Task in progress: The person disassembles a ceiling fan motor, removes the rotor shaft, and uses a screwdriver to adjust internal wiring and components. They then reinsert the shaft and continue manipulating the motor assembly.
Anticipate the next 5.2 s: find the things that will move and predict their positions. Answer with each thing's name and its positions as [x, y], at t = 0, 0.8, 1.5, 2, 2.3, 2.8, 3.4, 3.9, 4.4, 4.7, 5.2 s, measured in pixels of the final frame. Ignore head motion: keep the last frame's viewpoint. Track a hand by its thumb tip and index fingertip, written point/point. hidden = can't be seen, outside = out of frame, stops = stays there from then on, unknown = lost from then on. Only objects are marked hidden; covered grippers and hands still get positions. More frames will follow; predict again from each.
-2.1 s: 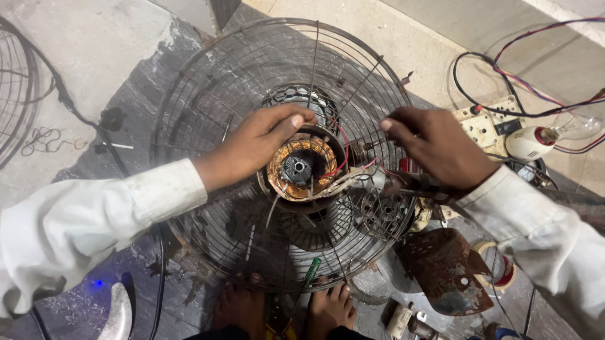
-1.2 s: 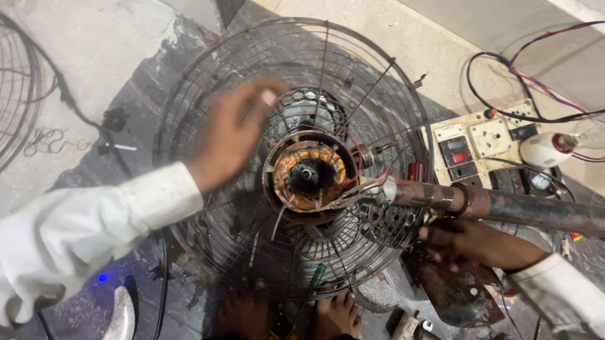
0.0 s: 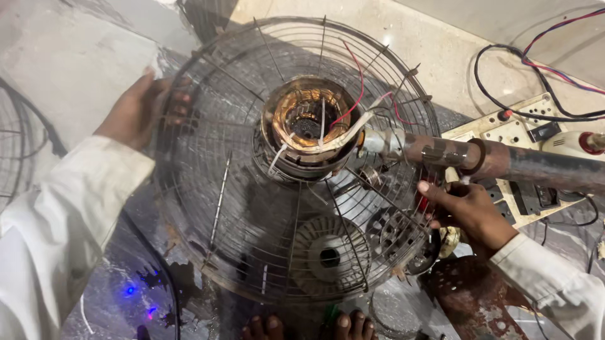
fan motor assembly with wire guard and pole: [308, 123] [304, 143] [306, 160] [308, 159] [276, 175] [287, 184] [305, 178] stops
metal rotor with shaft: [371, 178] [371, 178] [378, 163] [382, 155] [385, 151] [408, 136] [504, 85] [445, 141] [292, 168] [229, 118] [212, 111]
left hand: [151, 72]/[183, 87] [279, 119]/[289, 107] [124, 175]/[166, 173] [144, 174]/[156, 188] [116, 184]/[130, 201] [121, 194]/[138, 213] [118, 192]/[107, 187] [262, 179]/[276, 156] [149, 139]/[180, 148] outside [55, 48]/[68, 70]
right hand: [422, 188]/[429, 188] [415, 213]/[425, 200] [451, 220]/[452, 218] [494, 100]/[482, 87] [411, 155]/[392, 140] [437, 132]/[432, 129] [551, 96]/[543, 102] [529, 118]/[501, 125] [392, 174]/[365, 167] [328, 191]/[292, 148] [328, 197]/[306, 160]

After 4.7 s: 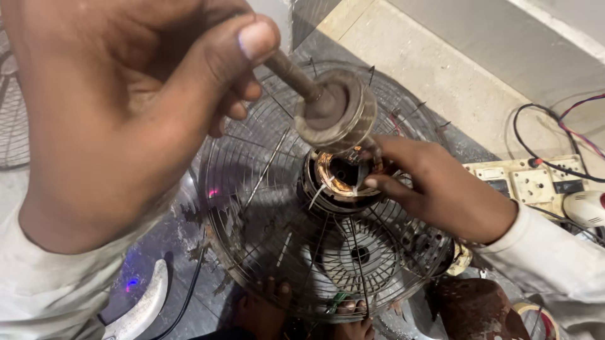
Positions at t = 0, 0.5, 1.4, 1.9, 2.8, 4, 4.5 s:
metal rotor with shaft: [335, 111] [317, 103] [352, 158] [347, 158] [353, 162] [346, 157] [346, 158]
left hand: [251, 36]/[254, 56] [270, 47]/[265, 58] [356, 113]/[345, 119] [354, 131]/[343, 134] [348, 120]/[347, 137] [345, 122]/[342, 124] [344, 118]/[340, 124]
right hand: [369, 185]/[351, 143] [367, 189]/[359, 156] [385, 224]/[371, 189] [388, 228]/[371, 190] [393, 223]/[373, 190] stops

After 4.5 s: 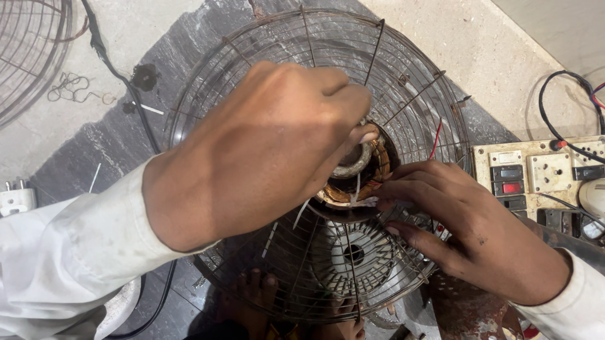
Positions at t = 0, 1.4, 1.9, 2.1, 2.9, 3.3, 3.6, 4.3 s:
metal rotor with shaft: [350, 157] [352, 161] [355, 160] [354, 159] [359, 160] [359, 161] [355, 157] [318, 172]
left hand: [353, 114]/[346, 122] [365, 121]/[348, 130] [362, 129]/[343, 137] [366, 128]/[349, 133] [366, 126]/[355, 132] [358, 127]/[349, 131] [354, 116]/[353, 122] [247, 94]/[259, 109]
right hand: [402, 239]/[380, 194] [400, 238]/[384, 199] [401, 236]/[384, 200] [401, 235]/[383, 196] [398, 235]/[385, 205] [401, 235]/[387, 207] [402, 233]/[386, 204] [382, 208]/[374, 169]

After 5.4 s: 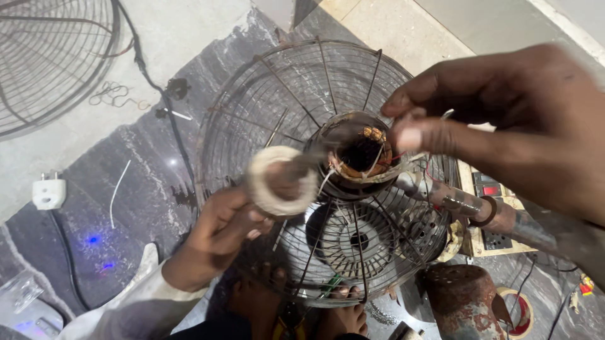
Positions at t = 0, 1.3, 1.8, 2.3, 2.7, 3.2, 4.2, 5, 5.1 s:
metal rotor with shaft: [282, 181] [143, 166] [147, 178] stops
left hand: [258, 211]/[274, 212] [145, 189]/[147, 205] [150, 207]/[133, 211] [157, 203]/[112, 187] [143, 159]/[109, 133] [192, 144]/[159, 118] [291, 158]/[280, 118] [293, 164]/[281, 122] [292, 164]/[281, 123]
right hand: [404, 138]/[391, 127] [352, 132]/[368, 141] [350, 124]/[371, 142] [371, 146]/[348, 134] [378, 158]/[356, 145] [364, 178]/[347, 151] [354, 197]/[353, 149] [356, 200]/[354, 157] [357, 200]/[356, 156]

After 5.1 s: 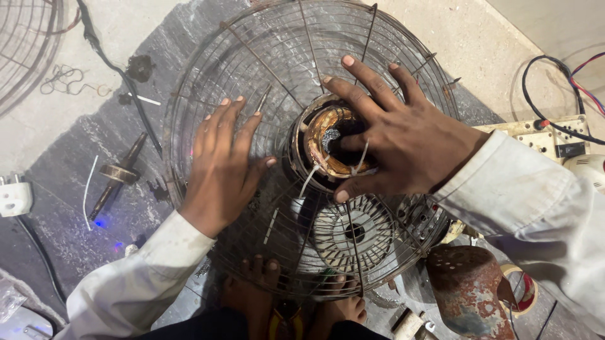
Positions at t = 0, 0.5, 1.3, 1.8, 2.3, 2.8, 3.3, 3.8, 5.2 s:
left hand: [271, 161]/[254, 115] [248, 176]/[227, 131] [276, 204]/[268, 146] [293, 205]/[284, 147] [299, 210]/[281, 145] [299, 199]/[282, 144] [295, 187]/[282, 146] [294, 185]/[281, 146] [303, 187]/[278, 143]
right hand: [344, 203]/[345, 148] [353, 203]/[338, 127] [377, 230]/[376, 149] [365, 189]/[367, 151] [353, 151]/[349, 132] [360, 154]/[333, 135] [346, 157]/[358, 149] [340, 146]/[347, 142] [348, 149]/[359, 142]

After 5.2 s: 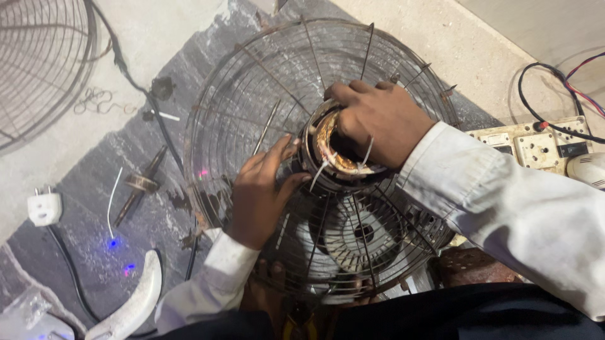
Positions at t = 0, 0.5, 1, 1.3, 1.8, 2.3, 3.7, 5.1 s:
left hand: [310, 174]/[287, 135] [284, 163]/[285, 136] [279, 168]/[280, 139] [277, 168]/[281, 133] [286, 161]/[286, 131] [283, 158]/[291, 127] [279, 168]/[288, 131] [137, 108]/[142, 111]
right hand: [350, 139]/[359, 133] [363, 164]/[344, 153] [342, 165]/[343, 154] [339, 142]/[346, 136] [377, 92]/[391, 136] [388, 138]/[376, 144] [396, 127]/[370, 125] [378, 280]/[383, 279]

